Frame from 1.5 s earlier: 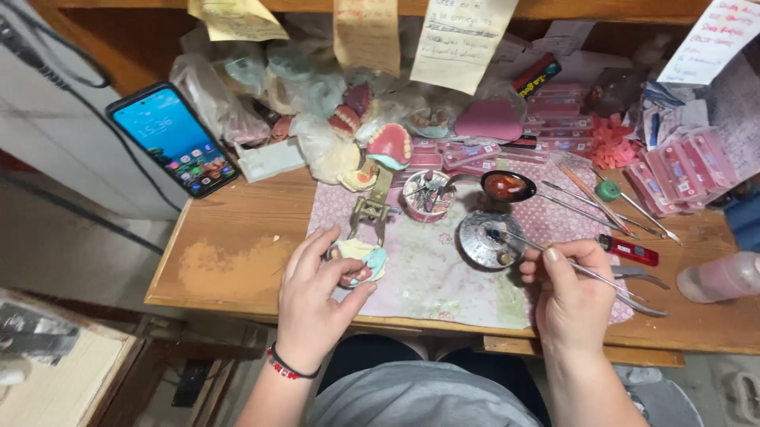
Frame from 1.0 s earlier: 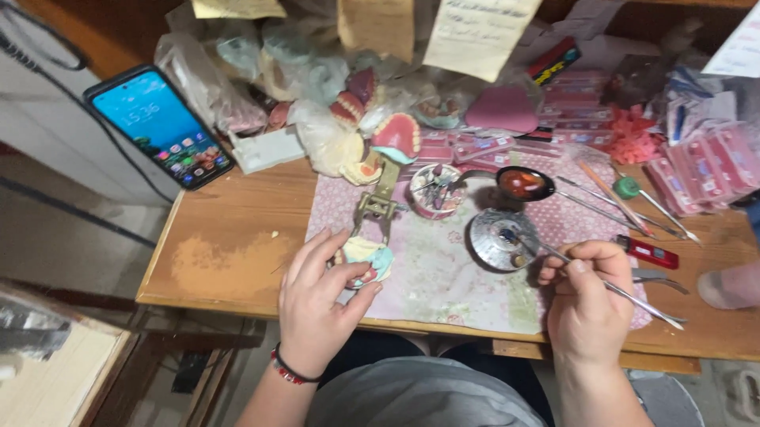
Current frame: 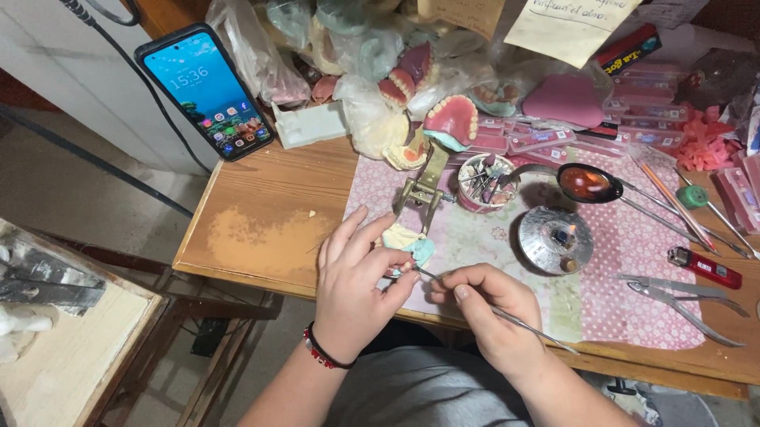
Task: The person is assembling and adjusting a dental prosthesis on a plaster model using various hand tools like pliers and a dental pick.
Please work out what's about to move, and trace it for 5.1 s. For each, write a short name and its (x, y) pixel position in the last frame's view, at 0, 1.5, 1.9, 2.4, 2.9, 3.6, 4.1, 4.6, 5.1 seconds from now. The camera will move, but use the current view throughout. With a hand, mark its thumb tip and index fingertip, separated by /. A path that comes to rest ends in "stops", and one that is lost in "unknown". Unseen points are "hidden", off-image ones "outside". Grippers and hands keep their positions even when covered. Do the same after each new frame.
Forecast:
long metal wax carving tool: (492, 308) (453, 346) (478, 315) (480, 305) (462, 328) (500, 327) (688, 313) (678, 295) (625, 257)
left hand: (414, 270)/(405, 268) (409, 270)/(400, 275) (412, 271)/(401, 272) (411, 269)/(397, 273) (405, 272)/(398, 273) (406, 251)/(404, 256) (572, 149)/(543, 138) (600, 157)/(605, 159) (383, 165)/(368, 166)
right hand: (459, 289)/(445, 286) (433, 311)/(420, 302) (449, 285)/(431, 290) (452, 280)/(435, 282) (433, 303)/(418, 299) (476, 313)/(458, 311) (663, 304)/(676, 284) (702, 304)/(701, 263) (634, 268)/(619, 248)

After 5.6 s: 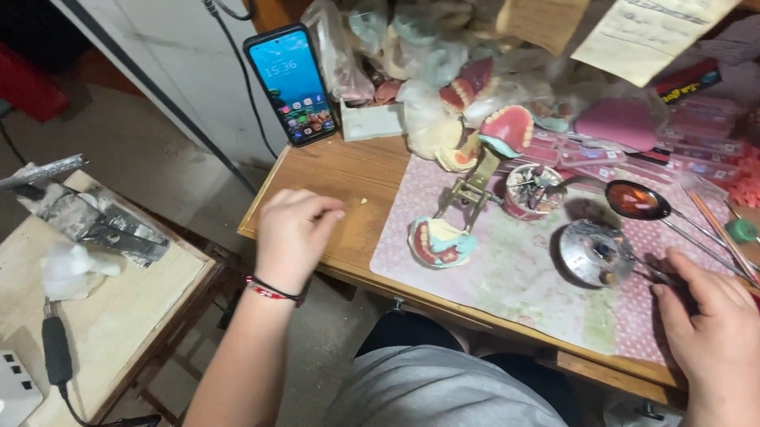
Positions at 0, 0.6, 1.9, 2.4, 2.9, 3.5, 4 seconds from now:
steel pliers: (728, 324) (728, 324) outside (600, 347) (592, 346) (599, 361) (539, 374)
small wire dental clasp: hidden hidden hidden (533, 368) (533, 345) (538, 360) (517, 354)
left hand: (341, 210)/(342, 209) (353, 244)/(368, 228) (361, 277)/(359, 277) (519, 364)/(521, 362) (516, 363)/(531, 353) (549, 371)/(533, 365) (523, 372)/(513, 370)
right hand: (660, 286)/(673, 252) (702, 290)/(709, 268) outside (550, 367)/(536, 353) (535, 353)/(530, 349) (546, 367)/(533, 354) (524, 368)/(506, 364)

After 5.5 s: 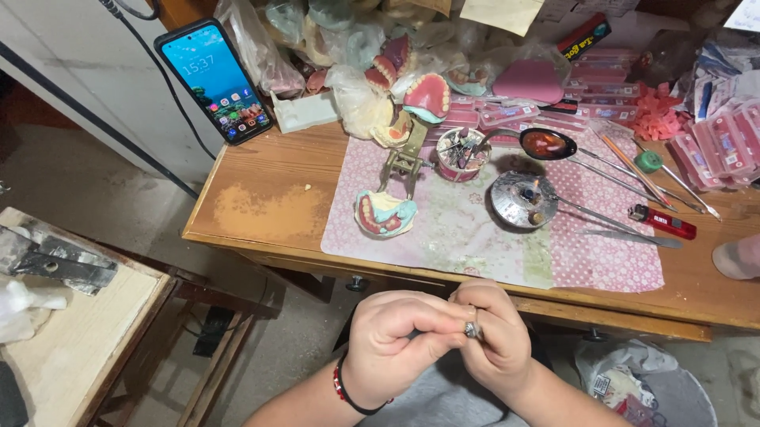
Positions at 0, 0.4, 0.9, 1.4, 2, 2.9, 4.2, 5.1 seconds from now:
steel pliers: (474, 331) (475, 334) (473, 329) (477, 332) (489, 279) (463, 301) (461, 307) (467, 320)
small wire dental clasp: (465, 327) (467, 331) (466, 325) (468, 329) (457, 308) (438, 284) (439, 284) (441, 298)
left hand: (464, 339)/(462, 330) (466, 340)/(460, 334) (466, 336)/(460, 327) (471, 338)/(465, 332) (448, 308)/(452, 305) (431, 293)/(422, 293) (438, 294)/(441, 275) (438, 302)/(437, 299)
right hand: (456, 330)/(454, 320) (463, 330)/(455, 337) (458, 330)/(453, 322) (466, 327)/(462, 334) (465, 313)/(453, 305) (476, 349)/(429, 310) (473, 328)/(449, 329) (471, 338)/(454, 353)

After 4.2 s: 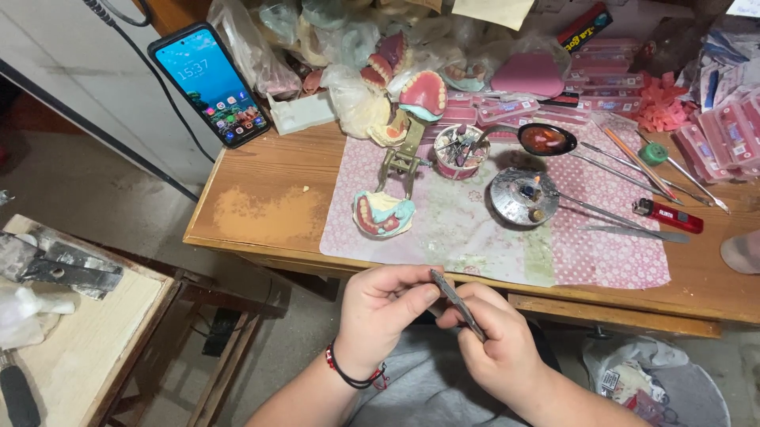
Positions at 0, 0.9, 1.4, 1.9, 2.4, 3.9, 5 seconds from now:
steel pliers: (458, 305) (464, 318) (459, 316) (463, 314) (492, 279) (450, 324) (468, 326)
small wire dental clasp: (436, 282) (437, 297) (434, 296) (440, 292) (455, 311) (432, 320) hidden
left hand: (434, 292)/(437, 274) (433, 300)/(433, 298) (432, 295)/(426, 298) (433, 289)/(433, 292) (446, 308)/(450, 309) (428, 329)/(422, 333) (423, 324)/(444, 319)
right hand: (471, 326)/(446, 327) (469, 336)/(452, 351) (466, 331)/(448, 344) (454, 336)/(426, 318) (464, 312)/(461, 309) (459, 334)/(437, 330) (460, 319)/(451, 337)

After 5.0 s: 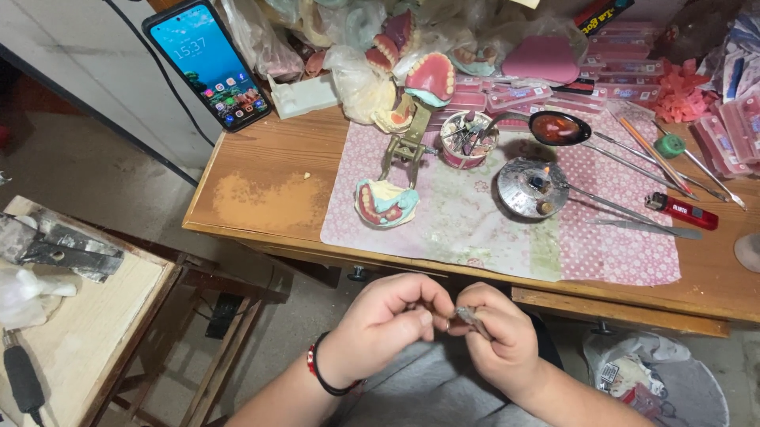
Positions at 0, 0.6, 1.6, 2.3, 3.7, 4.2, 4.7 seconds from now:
steel pliers: (473, 320) (468, 311) (468, 305) stops
left hand: (426, 318)/(448, 313) (444, 300)/(443, 293) (440, 305)/(440, 283) (431, 291)/(441, 284) (435, 299)/(434, 290) (437, 299)/(436, 297) (436, 295)/(433, 297)
right hand: (465, 313)/(454, 331) (473, 306)/(462, 318) (476, 309)/(460, 313) (482, 307)/(466, 308) (481, 304)/(474, 309) stops

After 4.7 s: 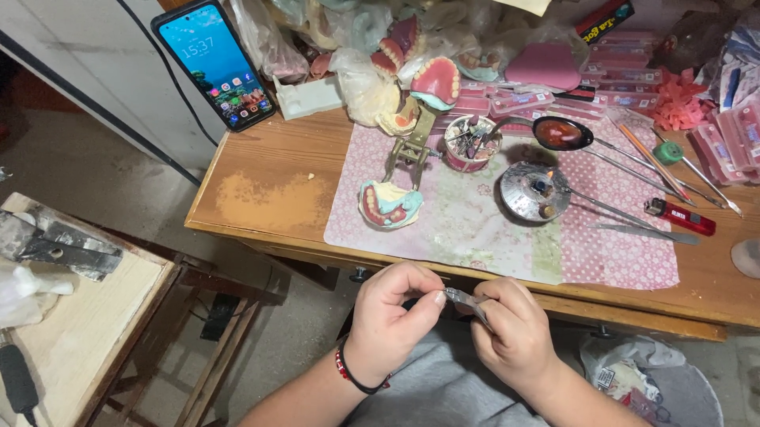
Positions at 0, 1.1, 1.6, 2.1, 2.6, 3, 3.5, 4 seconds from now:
steel pliers: (469, 302) (490, 324) (502, 345) (669, 274) (746, 202) (743, 225) (679, 113) (693, 104)
small wire dental clasp: (444, 292) (463, 313) (483, 336) (464, 274) (402, 234) (366, 211) (331, 189) (335, 188)
left hand: (440, 294)/(437, 296) (460, 311)/(464, 311) (481, 334)/(480, 337) (457, 280)/(452, 278) (326, 227)/(322, 216) (323, 195)/(322, 186) (328, 193)/(324, 186) (332, 188)/(329, 182)
right hand: (484, 304)/(480, 312) (488, 336)/(488, 359) (497, 368)/(521, 389) (611, 324)/(583, 324) (695, 241)/(700, 240) (689, 279)/(700, 264) (656, 145)/(673, 142) (621, 216)/(631, 218)

